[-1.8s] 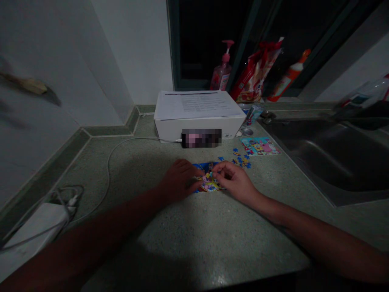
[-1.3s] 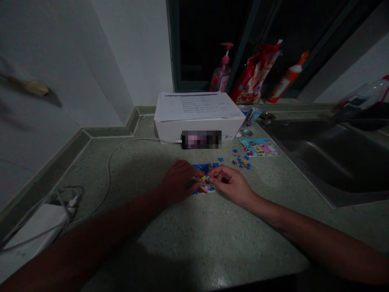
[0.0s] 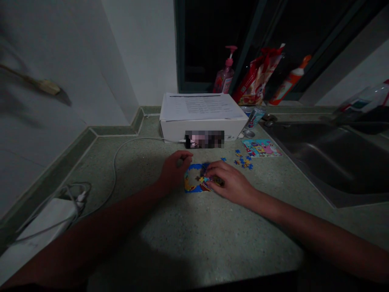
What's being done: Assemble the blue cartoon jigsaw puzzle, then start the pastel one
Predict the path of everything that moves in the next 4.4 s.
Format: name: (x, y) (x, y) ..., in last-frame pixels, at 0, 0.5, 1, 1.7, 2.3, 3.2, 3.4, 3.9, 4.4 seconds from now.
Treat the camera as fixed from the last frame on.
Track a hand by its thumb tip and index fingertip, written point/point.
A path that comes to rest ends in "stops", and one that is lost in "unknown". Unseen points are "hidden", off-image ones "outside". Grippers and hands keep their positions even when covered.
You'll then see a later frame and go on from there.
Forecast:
yellow and light blue puzzle piece: (204, 179) (195, 182) (195, 182) (195, 182) (195, 183) (194, 180) (193, 180) (201, 171) (202, 168)
left hand: (188, 158)/(191, 157) (190, 160)/(192, 158) (189, 160)/(192, 158) (190, 160)/(193, 159) (190, 160)/(193, 159) (190, 161)/(193, 159) (190, 161)/(193, 160) (191, 162)/(194, 161) (197, 168)/(199, 168)
right hand: (207, 182)/(204, 180) (197, 183)/(194, 183) (198, 184)/(194, 183) (196, 183)/(191, 184) (196, 183)/(193, 183) (196, 181)/(197, 181) (196, 181)/(197, 181) (203, 172)/(204, 174) (206, 168)/(204, 170)

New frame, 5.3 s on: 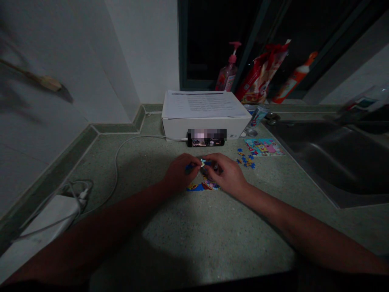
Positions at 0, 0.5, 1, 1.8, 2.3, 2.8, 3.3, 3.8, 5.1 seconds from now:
yellow and light blue puzzle piece: (202, 163) (201, 168) (198, 177) stops
left hand: (196, 166)/(199, 167) (194, 165)/(197, 165) (191, 161)/(195, 160) (192, 161)/(196, 160) (191, 161)/(195, 160) (190, 159)/(193, 158) (187, 155)/(190, 155) stops
right hand: (207, 167)/(200, 161) (204, 168)/(199, 164) (200, 179)/(196, 180) (201, 180)/(195, 180) (201, 180)/(199, 183) (217, 161)/(214, 164) (233, 157)/(230, 159) (230, 160)/(227, 161) (230, 160)/(224, 157)

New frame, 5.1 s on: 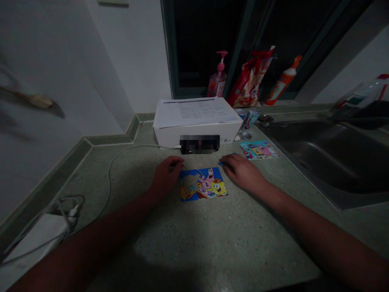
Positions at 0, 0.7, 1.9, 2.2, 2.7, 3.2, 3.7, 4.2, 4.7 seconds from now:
blue puzzle piece: (221, 164) (221, 164) (215, 173) (205, 178) (200, 180) (190, 166) stops
left hand: (180, 164)/(183, 163) (180, 164)/(183, 163) (187, 171)/(191, 170) (195, 178)/(198, 177) (196, 181)/(198, 183) (184, 167)/(185, 169) stops
right hand: (225, 165)/(219, 163) (224, 164)/(219, 162) (217, 172)/(215, 172) (210, 179)/(207, 178) (206, 182)/(203, 184) (198, 191)/(193, 183) (195, 194)/(191, 187) (198, 190)/(193, 188) (198, 190)/(196, 191)

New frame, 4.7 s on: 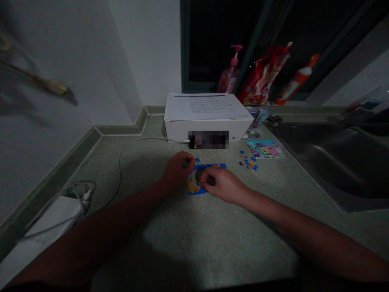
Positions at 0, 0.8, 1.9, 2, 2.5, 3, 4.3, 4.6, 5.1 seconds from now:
yellow and light blue puzzle piece: (201, 183) (206, 181) (230, 161) stops
right hand: (204, 184)/(202, 185) (210, 180)/(207, 180) (234, 158)/(230, 158) (233, 158)/(230, 159) (233, 157)/(230, 158) (233, 158)/(230, 158) (202, 164)/(200, 164) (200, 166)/(198, 161) (201, 168)/(198, 165)

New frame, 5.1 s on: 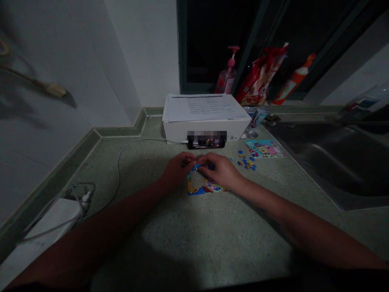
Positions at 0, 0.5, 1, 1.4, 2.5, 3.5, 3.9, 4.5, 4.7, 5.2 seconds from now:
right hand: (200, 168)/(197, 165) (199, 170)/(199, 169) (197, 174)/(197, 173) (196, 174)/(197, 173) (198, 172)/(198, 171) (200, 166)/(199, 165) (199, 168)/(198, 168) stops

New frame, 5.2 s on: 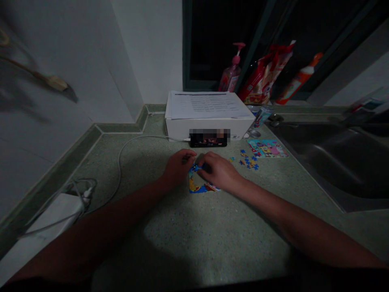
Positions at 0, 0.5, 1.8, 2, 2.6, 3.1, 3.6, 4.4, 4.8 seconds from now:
blue puzzle piece: (196, 168) (200, 161) (198, 176) (198, 175) (201, 161) (198, 165) (197, 168) (196, 170) (196, 171)
right hand: (201, 170)/(199, 168) (203, 163)/(203, 163) (202, 177)/(199, 177) (203, 175)/(200, 177) (204, 164)/(204, 164) (203, 166)/(200, 169) (201, 169)/(198, 168) (201, 172)/(200, 173) (201, 172)/(201, 173)

